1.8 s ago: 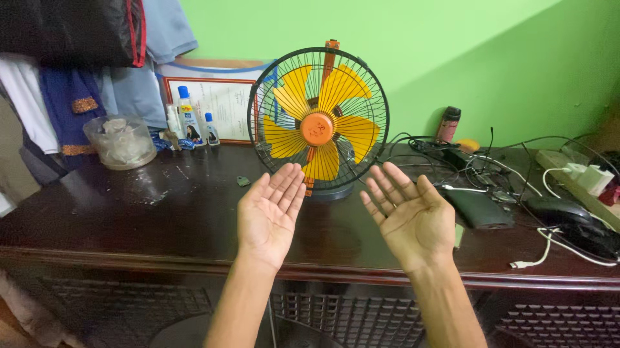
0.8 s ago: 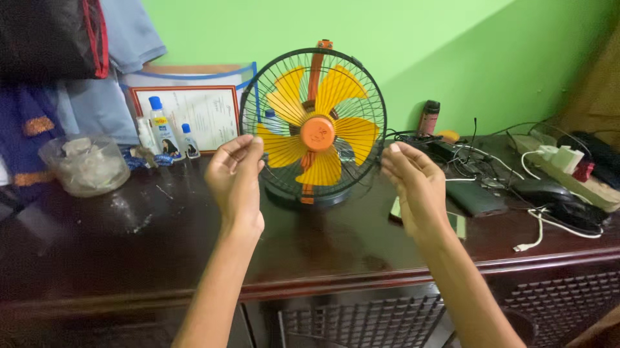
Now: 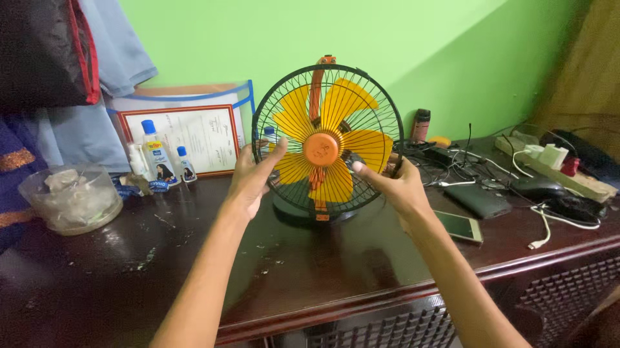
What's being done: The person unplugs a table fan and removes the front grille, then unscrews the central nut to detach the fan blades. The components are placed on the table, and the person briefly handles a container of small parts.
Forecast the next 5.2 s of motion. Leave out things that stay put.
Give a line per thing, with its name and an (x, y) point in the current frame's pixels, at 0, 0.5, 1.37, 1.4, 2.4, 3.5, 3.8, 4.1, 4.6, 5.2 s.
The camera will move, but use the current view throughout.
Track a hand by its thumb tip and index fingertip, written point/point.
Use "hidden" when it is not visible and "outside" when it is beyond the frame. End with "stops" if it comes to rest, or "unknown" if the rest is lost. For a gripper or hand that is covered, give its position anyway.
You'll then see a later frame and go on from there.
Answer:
left hand: (286, 144)/(271, 143) (300, 146)/(274, 146) (285, 148)/(284, 154) (285, 148)/(286, 154) (310, 198)/(306, 209) (299, 216)/(293, 203) (253, 143)/(250, 139) (299, 141)/(267, 137) (290, 149)/(274, 152) (401, 219)/(395, 219)
right hand: (358, 169)/(371, 158) (374, 154)/(367, 150) (373, 165)/(381, 154) (372, 166)/(383, 154) (377, 164)/(367, 154) (377, 169)/(375, 159) (374, 170)/(374, 159) (374, 170)/(377, 160) (385, 169)/(384, 161) (479, 206)/(470, 205)

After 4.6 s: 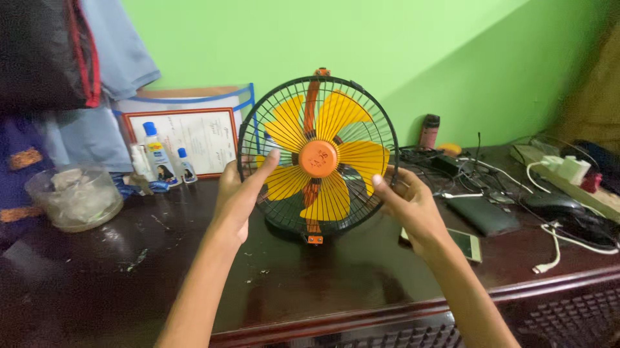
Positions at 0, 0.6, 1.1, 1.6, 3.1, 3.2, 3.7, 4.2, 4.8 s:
table fan with yellow blades: (318, 158) (354, 155) stops
black wire front grille with orange cap: (318, 158) (520, 133) stops
red plug with black cord: (591, 181) (591, 181) (591, 181) (591, 181) outside outside (600, 45) (533, 19) (583, 98)
left hand: (275, 158)/(263, 160) (388, 241)/(380, 240) (579, 224)/(573, 217) (619, 241)/(612, 240) (581, 255)/(564, 245) (593, 245)/(578, 237) (535, 131)/(512, 119) (492, 121)/(479, 129) (574, 9)/(562, 14)
right hand: (378, 181)/(381, 172) (485, 226)/(474, 224) (612, 217)/(595, 216) outside outside outside outside outside outside/(601, 87)

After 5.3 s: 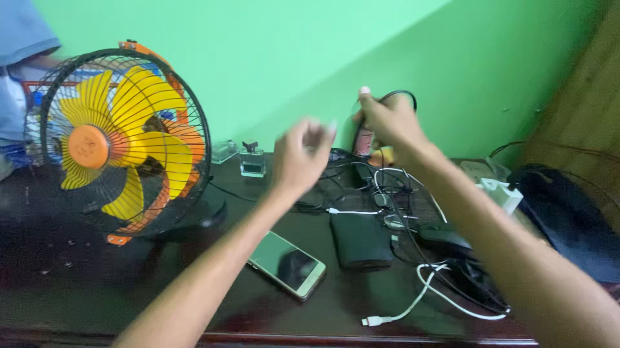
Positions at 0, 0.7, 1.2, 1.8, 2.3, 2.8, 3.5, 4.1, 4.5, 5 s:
red plug with black cord: (383, 111) (414, 133) (409, 149) (365, 183) (336, 172) (328, 170) (313, 176) (281, 142) (239, 116) (262, 121)
tangle of black cables: (349, 174) (340, 157) (336, 157) (325, 162) (323, 120) (356, 138) (355, 162) (352, 166) (369, 166) (373, 174)
left hand: (334, 130)/(321, 141) (313, 117)/(307, 119) (324, 171)/(293, 151) (293, 175)/(290, 178) (309, 114)/(308, 120) (374, 149)/(371, 124) (327, 188)/(318, 165) (289, 141)/(290, 144) (237, 115)/(244, 121) (260, 119)/(265, 129)
right hand: (362, 91)/(361, 122) (391, 109)/(398, 143) (379, 139)/(386, 165) (340, 179)/(344, 184) (321, 168)/(324, 182) (296, 176)/(298, 174) (324, 138)/(305, 168) (320, 161)/(316, 179) (358, 206)/(353, 203) (381, 210)/(382, 219)

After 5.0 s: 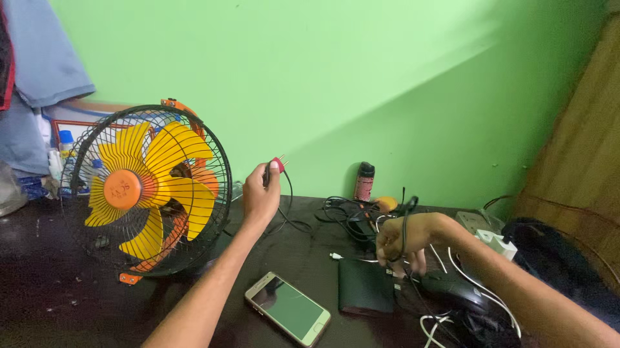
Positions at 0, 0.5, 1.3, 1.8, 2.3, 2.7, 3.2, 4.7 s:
table fan with yellow blades: (153, 189) (153, 189) (153, 189) (153, 189) (153, 189) (153, 189) (220, 191) (219, 204)
black wire front grille with orange cap: (122, 189) (122, 189) (122, 189) (122, 189) (122, 189) (122, 189) (209, 193) (209, 213)
red plug with black cord: (276, 165) (284, 162) (338, 159) (260, 218) (274, 254) (264, 227) hidden (220, 229)
left hand: (275, 163)/(277, 172) (286, 161)/(288, 167) (299, 176)/(318, 169) (246, 212)/(264, 226) (281, 255)/(289, 274) (230, 281)/(255, 302) (78, 311)/(91, 287) (145, 262)/(151, 224)
right hand: (387, 254)/(387, 263) (380, 199)/(381, 227) (277, 245)/(289, 214) (314, 255)/(305, 237) (295, 303)/(263, 249) (254, 217)/(258, 212) (284, 239)/(280, 225) (304, 198)/(308, 183)

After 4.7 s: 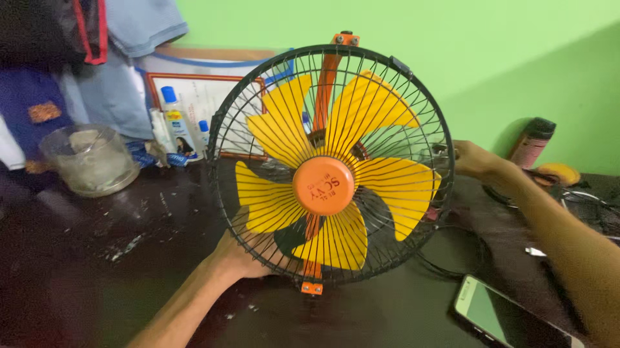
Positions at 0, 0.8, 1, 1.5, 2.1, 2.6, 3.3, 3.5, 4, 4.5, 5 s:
table fan with yellow blades: (327, 174) (358, 187) (321, 183) (275, 185) (321, 182) (342, 177) (311, 184) (313, 187) (308, 191) (308, 186) (303, 186)
black wire front grille with orange cap: (324, 186) (363, 195) (307, 192) (273, 189) (328, 189) (354, 183) (314, 189) stops
small black part: (289, 240) (218, 234) (195, 226) (257, 251) (203, 213) (155, 179) hidden hidden hidden hidden hidden
left hand: (311, 261)/(307, 212) (225, 241)/(227, 229) (202, 232)/(208, 220) (274, 275)/(279, 219) (297, 271)/(301, 221) (166, 187)/(171, 184) (100, 153)/(75, 144) (138, 135)/(116, 127) (254, 194)/(231, 159) (250, 191)/(227, 153) (245, 190)/(219, 151)
right hand: (440, 169)/(438, 149) (404, 259)/(396, 243) (357, 269)/(358, 237) (320, 274)/(331, 242) (372, 263)/(370, 227) (392, 257)/(396, 229) (349, 275)/(371, 233) (346, 283)/(375, 240) (463, 109)/(460, 106) (361, 45)/(363, 82) (420, 56)/(399, 81)

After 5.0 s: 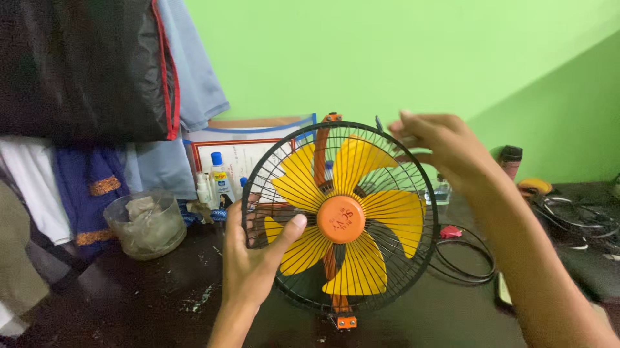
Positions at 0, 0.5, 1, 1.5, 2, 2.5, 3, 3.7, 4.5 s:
table fan with yellow blades: (339, 215) (331, 222) (335, 219) (342, 216) (348, 211) (350, 211) stops
black wire front grille with orange cap: (341, 219) (332, 228) (336, 225) (344, 221) (357, 216) (359, 213) (362, 219) (362, 203) (320, 212)
left hand: (299, 222)/(269, 197) (288, 227)/(251, 194) (289, 229)/(245, 198) (299, 226)/(252, 195) (239, 187)/(249, 196) (247, 177)/(258, 192) (248, 196)/(248, 200) (228, 165)/(230, 173) (177, 213)/(188, 209)
right hand: (406, 114)/(393, 131) (446, 238)/(436, 232) (462, 240)/(450, 233) (375, 123)/(374, 124) (383, 117)/(376, 143) (385, 120)/(381, 139) (380, 124)/(382, 136) (416, 99)/(408, 126) (435, 191)/(401, 152)

